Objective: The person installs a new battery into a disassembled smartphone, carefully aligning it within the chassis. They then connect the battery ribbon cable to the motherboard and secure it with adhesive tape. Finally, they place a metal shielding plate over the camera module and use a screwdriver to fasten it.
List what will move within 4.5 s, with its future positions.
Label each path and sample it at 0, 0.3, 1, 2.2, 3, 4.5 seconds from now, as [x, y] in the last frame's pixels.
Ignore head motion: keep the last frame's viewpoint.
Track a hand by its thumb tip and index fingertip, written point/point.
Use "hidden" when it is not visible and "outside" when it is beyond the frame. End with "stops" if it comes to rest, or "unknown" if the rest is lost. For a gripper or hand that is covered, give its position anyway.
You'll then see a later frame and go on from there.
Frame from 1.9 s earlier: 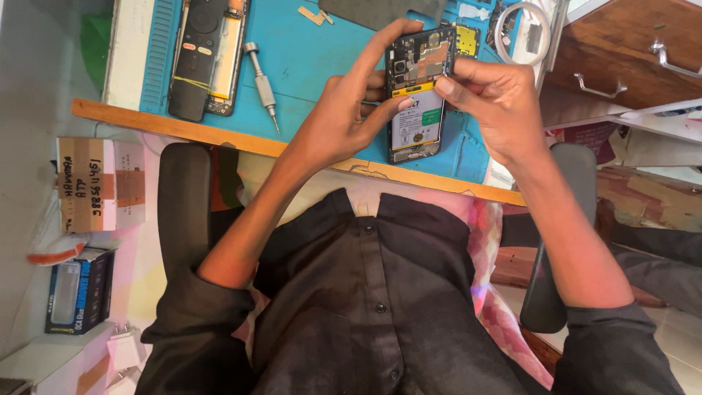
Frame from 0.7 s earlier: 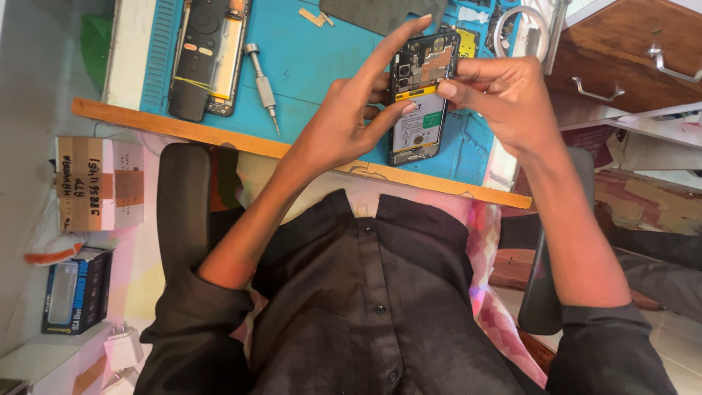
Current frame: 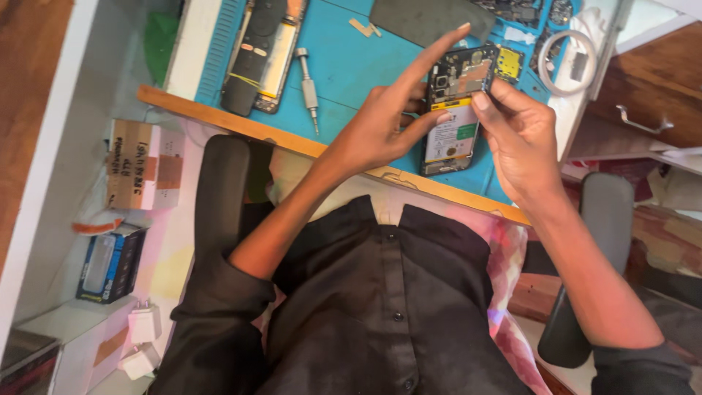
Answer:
opened smartphone with white BOLT battery: [456, 110] [452, 106] [439, 110] [431, 105] stops
left hand: [448, 119]/[448, 34] [443, 118]/[442, 29] [448, 94]/[440, 46] [441, 82]/[429, 46] [434, 87]/[423, 51] [433, 93]/[423, 48]
right hand: [480, 101]/[468, 77] [473, 99]/[463, 72] [458, 101]/[450, 75] [447, 92]/[439, 66] [444, 92]/[439, 64] [446, 86]/[441, 66]

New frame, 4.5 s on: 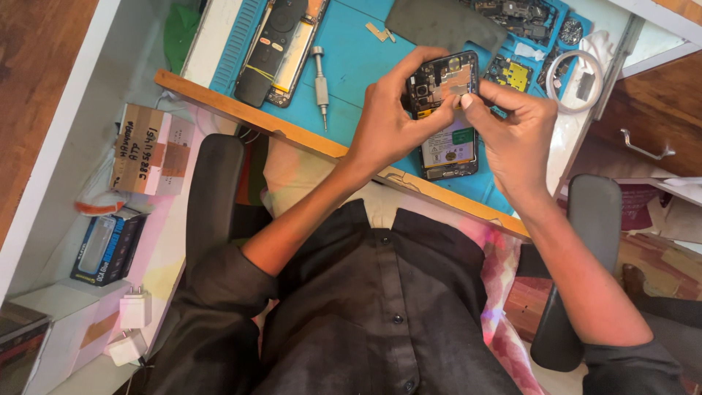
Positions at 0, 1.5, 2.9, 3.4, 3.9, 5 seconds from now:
opened smartphone with white BOLT battery: [445, 114] [426, 87] [397, 54] [399, 58] [396, 60] [401, 64]
left hand: [453, 104]/[446, 60] [433, 61]/[415, 21] [409, 35]/outside [411, 43]/[384, 4] [407, 45]/[380, 9] [409, 45]/[384, 5]
right hand: [465, 99]/[462, 79] [443, 64]/[433, 51] [423, 37]/[410, 16] [422, 38]/[406, 22] [417, 42]/[402, 27] [421, 40]/[405, 29]

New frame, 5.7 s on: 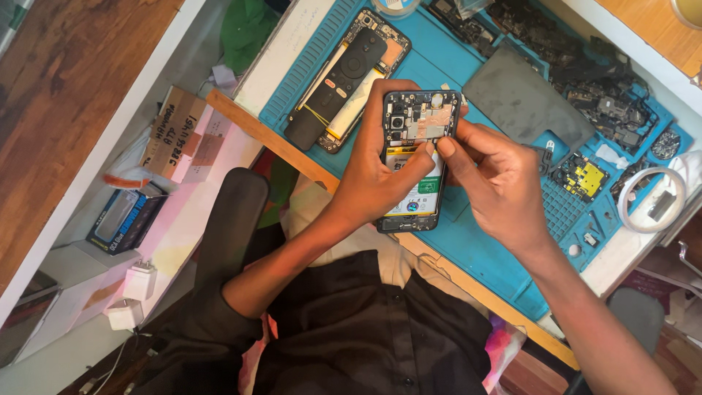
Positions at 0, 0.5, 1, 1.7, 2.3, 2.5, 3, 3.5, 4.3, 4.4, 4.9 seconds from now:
opened smartphone with white BOLT battery: [416, 160] [415, 163] [417, 163] [413, 154] [411, 153] [412, 153] [406, 151] stops
left hand: [431, 147]/[419, 102] [434, 149]/[421, 102] [431, 152]/[419, 105] [417, 122]/[428, 74] [426, 143]/[428, 74] [426, 147]/[428, 78] [417, 144]/[419, 67] [413, 142]/[415, 68] [415, 145]/[419, 73] [416, 145]/[420, 74] [417, 144]/[424, 76]
right hand: [444, 146]/[430, 127] [445, 148]/[432, 131] [446, 148]/[434, 127] [443, 143]/[450, 126] [445, 141]/[458, 139] [438, 143]/[450, 142] [437, 164]/[434, 134] [431, 159]/[426, 133] [452, 154]/[431, 138] [453, 154]/[431, 138] [447, 151]/[431, 136]

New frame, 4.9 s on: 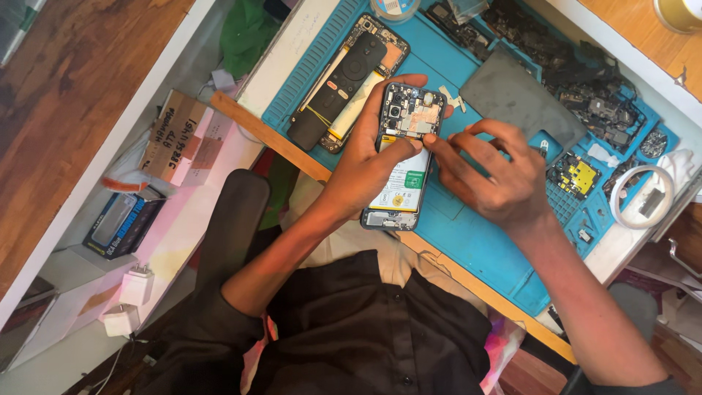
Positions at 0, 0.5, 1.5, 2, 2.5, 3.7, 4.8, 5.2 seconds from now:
opened smartphone with white BOLT battery: [403, 156] [399, 154] [408, 161] [411, 164] [411, 168] [406, 169] [409, 172] [410, 173]
left hand: [416, 146]/[423, 80] [416, 130]/[420, 81] [422, 160]/[431, 80] [425, 162]/[435, 87] [426, 165]/[436, 92] [427, 161]/[438, 95] [429, 164]/[439, 106] [427, 166]/[438, 106]
right hand: [445, 154]/[429, 139] [437, 164]/[427, 136] [443, 153]/[432, 145] [443, 156]/[434, 146] [439, 159]/[434, 151] [442, 161]/[434, 163] stops

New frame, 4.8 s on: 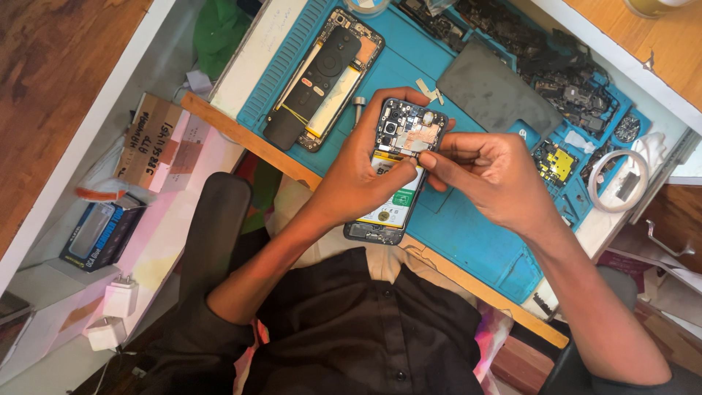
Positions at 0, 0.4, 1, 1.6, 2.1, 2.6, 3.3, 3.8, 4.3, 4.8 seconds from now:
opened smartphone with white BOLT battery: [395, 170] [396, 171] [397, 174] [394, 170] [396, 176] [394, 169] [398, 189] [396, 196] [402, 189] [409, 186]
left hand: [416, 161]/[422, 101] [413, 164]/[421, 102] [415, 168]/[424, 107] [411, 164]/[422, 103] [416, 166]/[425, 108] [412, 160]/[416, 102] [375, 141]/[401, 91] [371, 151]/[397, 93] [386, 153]/[405, 100] [397, 153]/[411, 108]
right hand: [429, 162]/[418, 157] [428, 160]/[420, 159] [427, 164]/[424, 175] [429, 164]/[417, 155] [426, 163]/[426, 169] [433, 169]/[418, 146] [448, 170]/[459, 154] [438, 174]/[449, 146] [449, 182]/[446, 168] [454, 177]/[450, 177]

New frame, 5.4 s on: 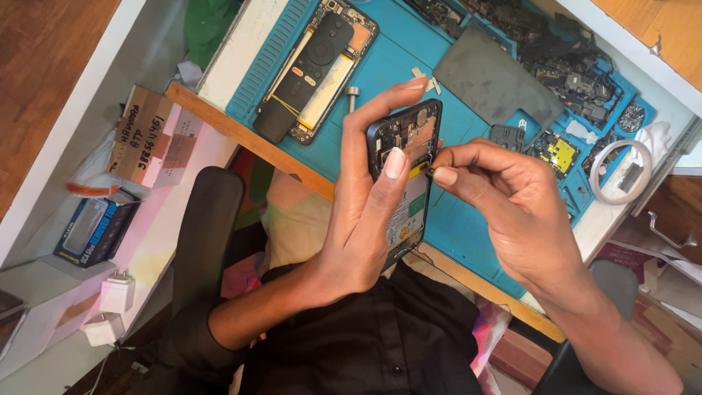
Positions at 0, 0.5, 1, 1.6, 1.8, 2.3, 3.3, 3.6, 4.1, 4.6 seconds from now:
opened smartphone with white BOLT battery: [404, 184] [393, 184] [394, 190] [389, 189] [391, 191] [388, 194] [384, 198] [383, 195] [374, 199] [381, 214]
left hand: [394, 153]/[404, 104] [373, 132]/[389, 86] [381, 145]/[391, 97] [369, 141]/[386, 92] [370, 142]/[389, 98] [369, 135]/[390, 93] [371, 134]/[386, 104] [364, 133]/[377, 104] [308, 135]/[363, 97] [327, 135]/[387, 105]
right hand: [446, 178]/[437, 170] [437, 168]/[447, 151] [422, 173]/[433, 160] [421, 175]/[428, 159] [429, 175]/[438, 155] [430, 178]/[426, 168] [411, 192]/[412, 162] [395, 211]/[403, 159] [392, 223]/[402, 163] [406, 235]/[413, 173]

